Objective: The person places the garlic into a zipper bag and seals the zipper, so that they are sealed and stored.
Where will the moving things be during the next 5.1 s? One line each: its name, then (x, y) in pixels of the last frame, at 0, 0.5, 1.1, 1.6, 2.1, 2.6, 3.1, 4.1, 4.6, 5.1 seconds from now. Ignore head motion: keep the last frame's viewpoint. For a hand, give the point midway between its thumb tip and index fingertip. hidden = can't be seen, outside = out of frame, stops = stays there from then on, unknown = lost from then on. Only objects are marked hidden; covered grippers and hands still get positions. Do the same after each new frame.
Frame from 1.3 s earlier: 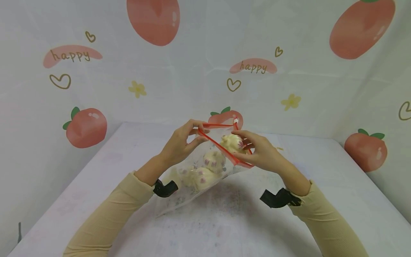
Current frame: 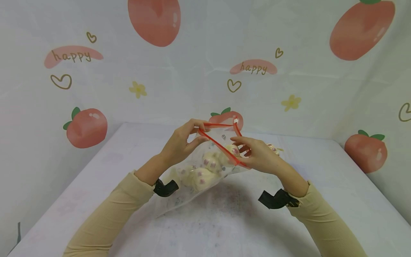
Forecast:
white garlic bulb with purple marks: (229, 153) (224, 162) (224, 161) (224, 161) (224, 162) stops
right hand: (232, 150) (233, 151) (241, 146) (247, 145) (253, 144) (265, 142) (273, 142) (273, 149) stops

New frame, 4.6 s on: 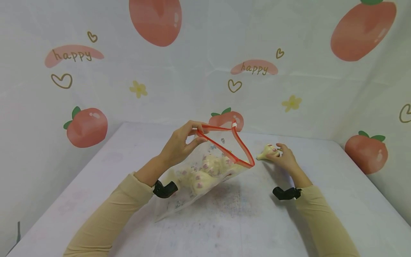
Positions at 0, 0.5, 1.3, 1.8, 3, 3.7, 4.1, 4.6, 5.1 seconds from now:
white garlic bulb with purple marks: (270, 153) (270, 152) (271, 152) (272, 149) (270, 142) (267, 138) (265, 136) (264, 133) (263, 132)
right hand: (272, 150) (271, 150) (272, 150) (273, 147) (271, 141) (268, 137) (267, 136) (265, 134) (264, 133)

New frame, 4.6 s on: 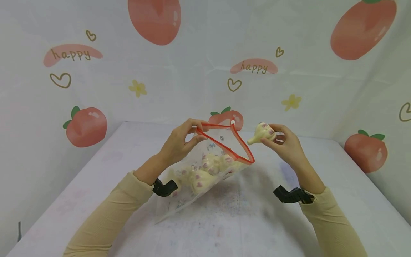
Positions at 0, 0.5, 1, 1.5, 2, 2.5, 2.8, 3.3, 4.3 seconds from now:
white garlic bulb with purple marks: (264, 133) (263, 131) (263, 130) (258, 133) (251, 136) (244, 138) (241, 140) (236, 142) (228, 147)
right hand: (264, 133) (263, 132) (264, 131) (259, 134) (252, 136) (244, 140) (241, 141) (236, 143) (231, 147)

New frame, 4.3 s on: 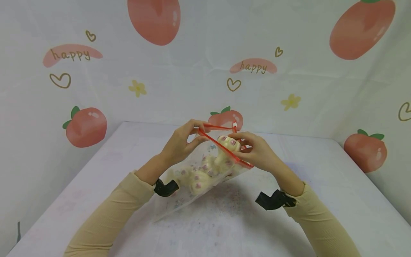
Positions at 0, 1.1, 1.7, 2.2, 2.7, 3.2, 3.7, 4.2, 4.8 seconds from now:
white garlic bulb with purple marks: (223, 165) (224, 168) (224, 169) (224, 172) (226, 175) (226, 179) hidden hidden hidden
white garlic bulb with purple marks: (227, 146) (214, 152) (212, 153) (213, 157) (214, 161) hidden hidden hidden hidden
left hand: (204, 137) (203, 138) (204, 139) (208, 143) (212, 147) (221, 153) (242, 180) (252, 206) (237, 193)
right hand: (230, 146) (226, 149) (242, 135) (237, 140) (239, 141) (239, 141) (241, 141) (241, 142) (248, 145)

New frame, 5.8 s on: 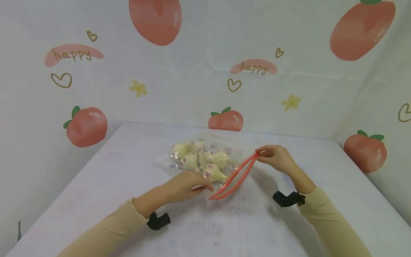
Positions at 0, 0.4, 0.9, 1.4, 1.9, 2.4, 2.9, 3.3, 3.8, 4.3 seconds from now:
left hand: (207, 191) (201, 195) (199, 197) (197, 197) (196, 201) (201, 204) (208, 192) (232, 164) (247, 149) (252, 151)
right hand: (255, 156) (255, 164) (255, 168) (254, 175) (252, 172) (249, 165) (250, 164) (249, 162) (251, 158) (251, 157)

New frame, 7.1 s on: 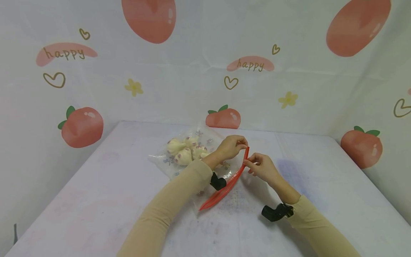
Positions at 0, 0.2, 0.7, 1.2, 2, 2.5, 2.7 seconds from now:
left hand: (246, 148) (246, 148) (245, 147) (245, 145) (243, 144) (243, 141) (242, 140)
right hand: (245, 164) (244, 165) (242, 169) (240, 171) (238, 174) (237, 176) (236, 177)

